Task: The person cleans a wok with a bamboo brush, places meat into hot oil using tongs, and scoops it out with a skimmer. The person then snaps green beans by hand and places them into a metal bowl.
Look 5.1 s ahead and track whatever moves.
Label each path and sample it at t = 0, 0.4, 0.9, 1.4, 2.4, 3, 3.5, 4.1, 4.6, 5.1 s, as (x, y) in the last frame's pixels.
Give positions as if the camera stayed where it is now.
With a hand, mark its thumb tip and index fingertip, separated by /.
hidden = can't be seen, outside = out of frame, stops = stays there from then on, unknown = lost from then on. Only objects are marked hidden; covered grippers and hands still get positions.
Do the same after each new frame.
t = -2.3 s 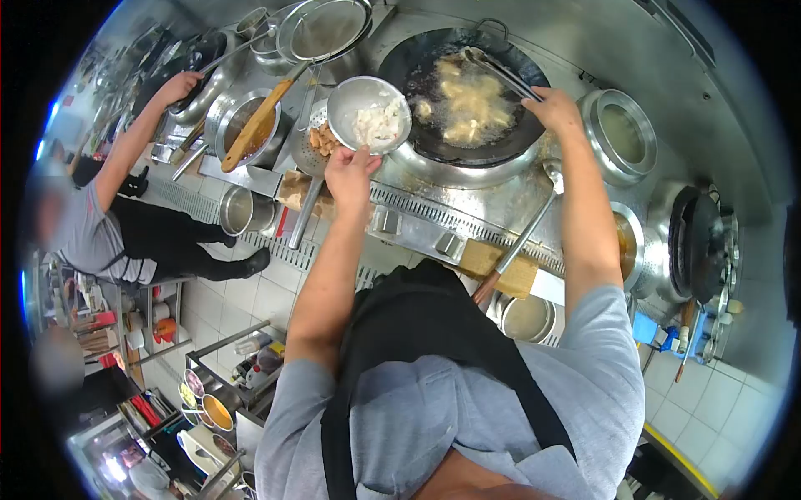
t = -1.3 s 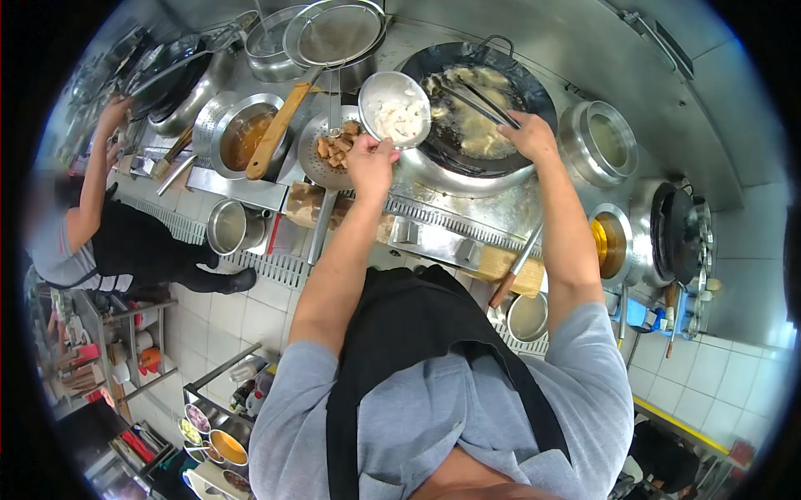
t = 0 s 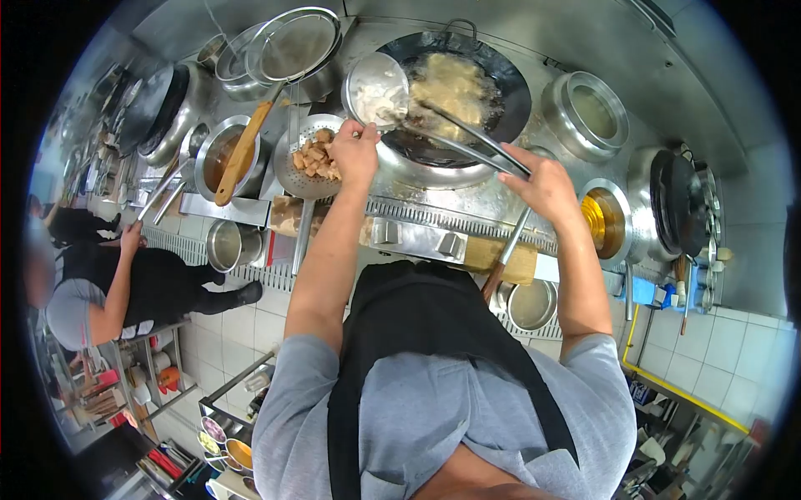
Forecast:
small steel bowl: (376, 91) (359, 95) (356, 96) (410, 86) (386, 97) (369, 101) (382, 88) (374, 92) (379, 87) (374, 74)
metal tongs: (469, 140) (453, 103) (461, 77) (519, 133) (488, 128) (487, 107) (477, 148) (499, 81) (486, 122) (472, 146)
white battered meat strips: (379, 104) (370, 105) (365, 109) (408, 100) (390, 112) (378, 117) (389, 104) (381, 109) (383, 108) (374, 95)
left hand: (373, 124)/(369, 134) (359, 124)/(356, 133) (356, 125)/(354, 136) (400, 118)/(395, 130) (378, 130)/(373, 141) (362, 136)/(358, 145) (372, 120)/(363, 129) (364, 124)/(359, 135) (371, 119)/(364, 128) (359, 107)/(351, 111)
right hand: (505, 176)/(505, 148) (488, 136)/(489, 115) (485, 110)/(491, 88) (550, 173)/(552, 150) (521, 164)/(521, 141) (511, 144)/(517, 117) (511, 184)/(511, 162) (511, 108)/(520, 97) (517, 158)/(521, 130) (502, 176)/(502, 154)

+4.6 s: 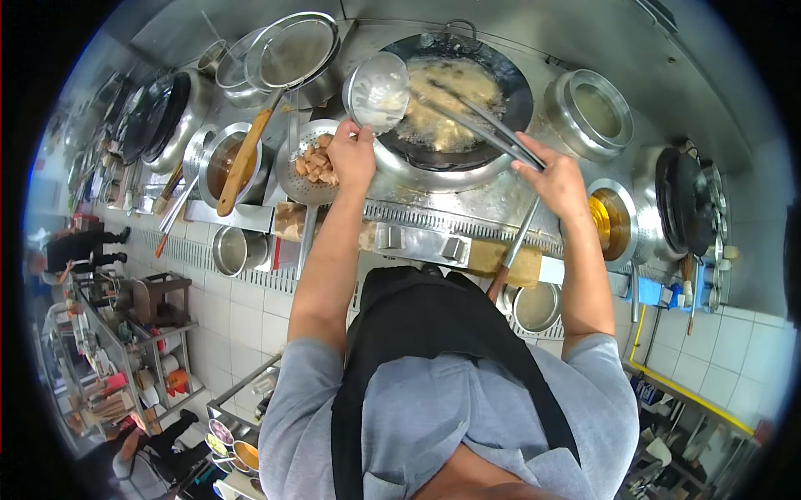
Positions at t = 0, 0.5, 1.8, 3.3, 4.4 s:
small steel bowl: (377, 92) (371, 80) (394, 85) (307, 218) (303, 400)
metal tongs: (486, 125) (472, 149) (465, 158) (421, 222) (423, 231)
white battered meat strips: (383, 112) (374, 100) (439, 100) stops
left hand: (370, 125)/(363, 135) (357, 114)/(349, 118) (371, 108)/(363, 110) (296, 260)/(299, 257) (323, 423)/(325, 425)
right hand: (517, 163)/(521, 133) (503, 180)/(503, 157) (484, 200)/(491, 175) (417, 250)/(438, 229) (451, 251)/(445, 251)

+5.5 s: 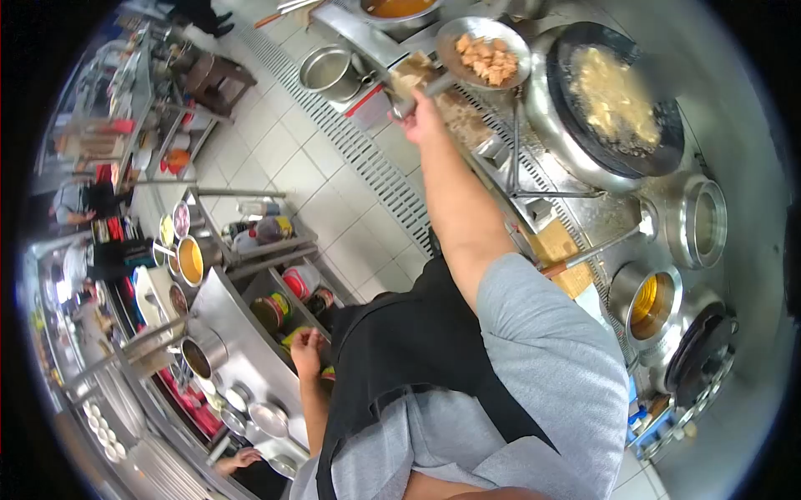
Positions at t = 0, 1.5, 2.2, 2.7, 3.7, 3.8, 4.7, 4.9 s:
browned meat chunks: (487, 59) (654, 126) (629, 112) hidden hidden hidden hidden hidden
perforated steel skimmer: (483, 54) (677, 158) (681, 114) (656, 68) (491, 45) (490, 53) stops
left hand: (314, 330)/(315, 333) (325, 173)/(323, 174) (313, 172)/(312, 172) (326, 155)/(324, 158) (324, 143)/(321, 145) (327, 138)/(324, 138) (425, 228)/(425, 225) (461, 294)/(467, 296)
right hand: (416, 87)/(409, 94) (634, 202)/(634, 206) (636, 169)/(668, 171) (629, 128)/(657, 122) (440, 106)/(463, 102) (436, 106)/(455, 105) (448, 395)/(452, 396) (413, 415)/(415, 414)

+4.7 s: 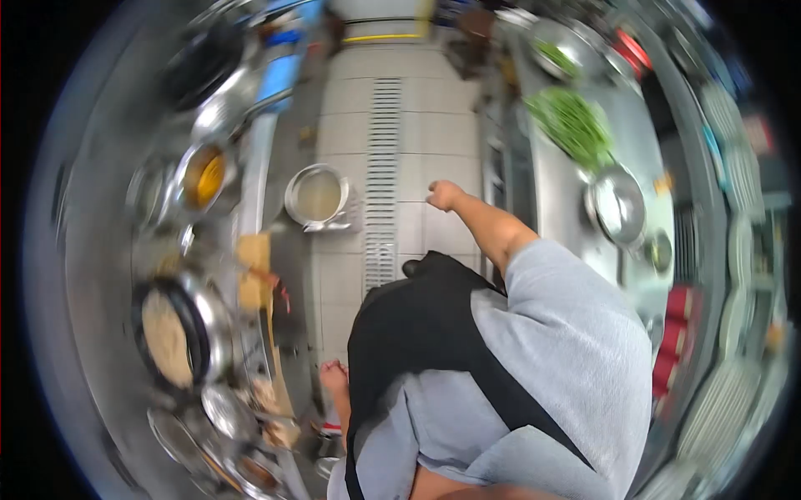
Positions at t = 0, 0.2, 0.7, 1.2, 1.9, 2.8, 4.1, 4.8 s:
folded blue cloth: (283, 37) (283, 37) (283, 37) (283, 37) (283, 37) (282, 21) (266, 87) (265, 95)
long ladle with wooden handle: hidden (293, 4) (293, 4) (293, 4) (293, 4) outside (134, 141) (143, 158)
left hand: (335, 360)/(333, 362) (338, 306)/(334, 302) (349, 211)/(347, 210) (311, 73)/(310, 82) (275, 87)/(263, 99) (286, 19)/(278, 25) (251, 90)/(255, 98) (251, 100)/(254, 107)
right hand: (430, 205)/(432, 195) (480, 211)/(483, 204) (479, 208)/(480, 207) (454, 125)/(457, 126) (410, 19)/(413, 20) outside (140, 115)/(142, 117) (166, 131)/(165, 134)

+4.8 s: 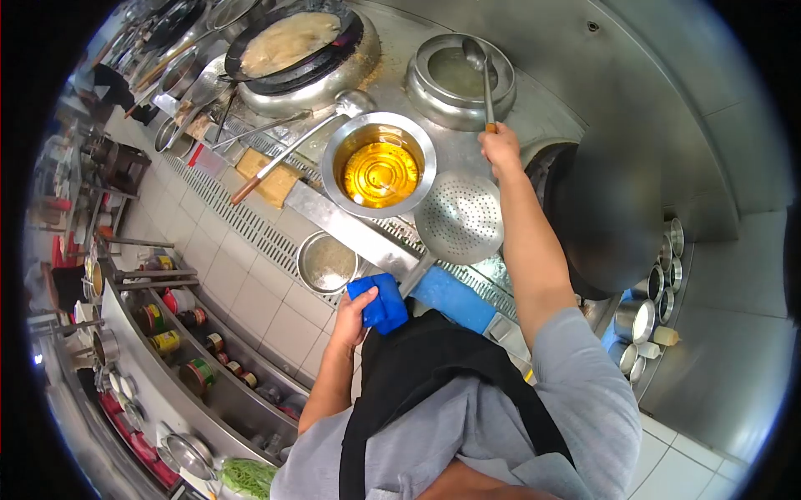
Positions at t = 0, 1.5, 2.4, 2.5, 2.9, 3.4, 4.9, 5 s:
folded blue cloth: (379, 302) (333, 365) (335, 367) (334, 373) (338, 365) (423, 338) (463, 308) (463, 308)
long ladle with wooden handle: (486, 85) (426, 38) (463, 41) (470, 33) (557, 108) (621, 346) hidden hidden
left hand: (374, 288)/(377, 282) (330, 352)/(323, 351) (335, 358)/(326, 356) (334, 364)/(325, 362) (340, 357)/(333, 352) (434, 334)/(426, 324) (317, 439)/(316, 437) (310, 441)/(310, 440)
right hand: (480, 136)/(483, 131) (418, 83)/(421, 77) (462, 52)/(465, 55) (461, 58)/(463, 59) (550, 174)/(566, 153) (587, 391)/(597, 381) (376, 395)/(366, 383) (358, 392)/(349, 380)

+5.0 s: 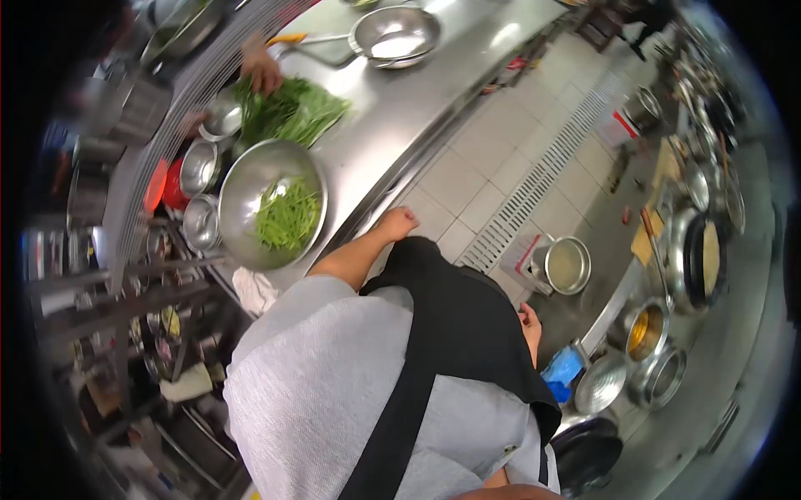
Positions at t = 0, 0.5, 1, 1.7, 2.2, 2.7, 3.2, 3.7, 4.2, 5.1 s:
mesh strainer with wire handle: (735, 209) (735, 209) (735, 209) (735, 209) (735, 209) (740, 220) (715, 292) (708, 253) (718, 281) (732, 264)
left hand: (418, 224)/(411, 219) (428, 187)/(417, 191) (446, 172)/(436, 168) (521, 86)/(515, 87) (536, 78)/(528, 76) (572, 73)/(564, 71) (621, 88)/(615, 87) (594, 86)/(590, 84) (621, 102)/(616, 100) (615, 96)/(611, 95)
right hand: (515, 314)/(522, 303) (523, 273)/(523, 270) (575, 216)/(575, 213) (649, 150)/(644, 152) (722, 175)/(718, 176) (732, 200)/(733, 200) (709, 263)/(706, 266) (709, 242)/(709, 243) (716, 258)/(712, 267) (723, 245)/(724, 253)

